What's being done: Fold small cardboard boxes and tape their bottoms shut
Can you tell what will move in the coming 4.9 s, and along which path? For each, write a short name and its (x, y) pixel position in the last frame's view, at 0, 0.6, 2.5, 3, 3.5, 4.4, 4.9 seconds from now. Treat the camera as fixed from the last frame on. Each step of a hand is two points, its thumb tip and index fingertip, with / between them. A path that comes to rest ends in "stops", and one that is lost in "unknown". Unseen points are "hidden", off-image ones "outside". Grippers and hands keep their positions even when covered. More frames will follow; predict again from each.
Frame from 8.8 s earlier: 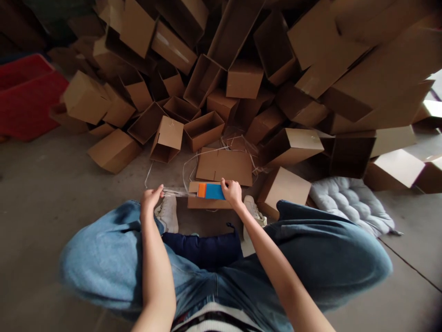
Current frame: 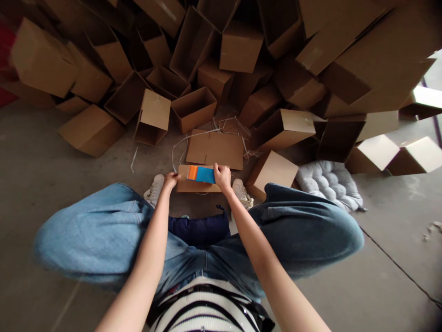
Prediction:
blue and orange tape dispenser: (202, 174) (203, 174) (203, 174) (203, 174) (203, 175) (203, 175) (241, 173)
right hand: (215, 163)/(214, 174) (215, 163)/(215, 174) (216, 164)/(215, 175) (216, 163)/(215, 175) (216, 163)/(216, 175) (207, 164)/(211, 173) (237, 161)/(248, 170)

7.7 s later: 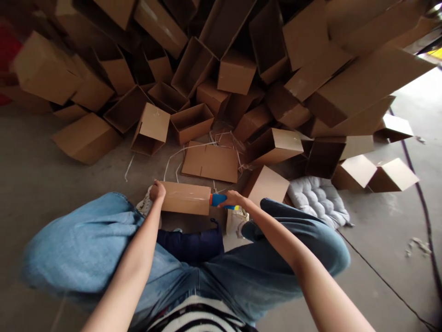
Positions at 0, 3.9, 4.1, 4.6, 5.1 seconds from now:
small cardboard box: (185, 198) (192, 203) (195, 200) (192, 202) (191, 199)
blue and orange tape dispenser: (221, 200) (272, 191) stops
left hand: (156, 181)/(161, 189) (180, 203)/(167, 205) (183, 201)/(168, 200) (184, 201)/(163, 200) (185, 199)/(164, 199)

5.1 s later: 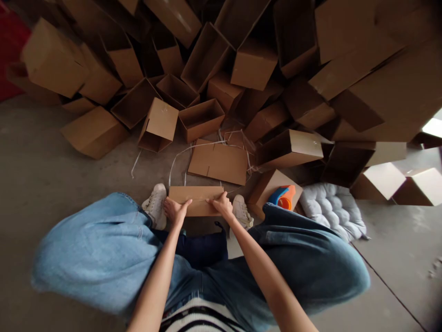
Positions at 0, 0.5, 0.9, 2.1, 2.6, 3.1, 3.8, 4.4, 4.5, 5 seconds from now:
left hand: (190, 201)/(169, 199) (195, 201)/(171, 201) (194, 198)/(171, 199) (193, 200)/(173, 198) (194, 201)/(173, 199) (193, 201)/(173, 199) (193, 200)/(174, 199) (193, 200)/(174, 199) (192, 200)/(174, 199) (185, 200)/(179, 200)
right hand: (208, 200)/(221, 196) (210, 200)/(222, 196) (211, 200)/(223, 196) (218, 194)/(223, 190) (213, 200)/(222, 191) stops

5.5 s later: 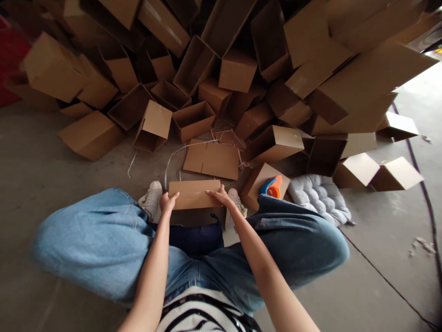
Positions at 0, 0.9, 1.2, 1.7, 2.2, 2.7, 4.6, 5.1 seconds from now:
left hand: (177, 193)/(175, 194) (179, 191)/(171, 194) (186, 194)/(171, 193) stops
right hand: (207, 191)/(215, 185) (185, 203)/(187, 187) (187, 201)/(188, 187) (188, 201)/(187, 187) (188, 185)/(188, 174) (197, 185)/(200, 173) (218, 190)/(213, 192) (221, 186)/(214, 191)

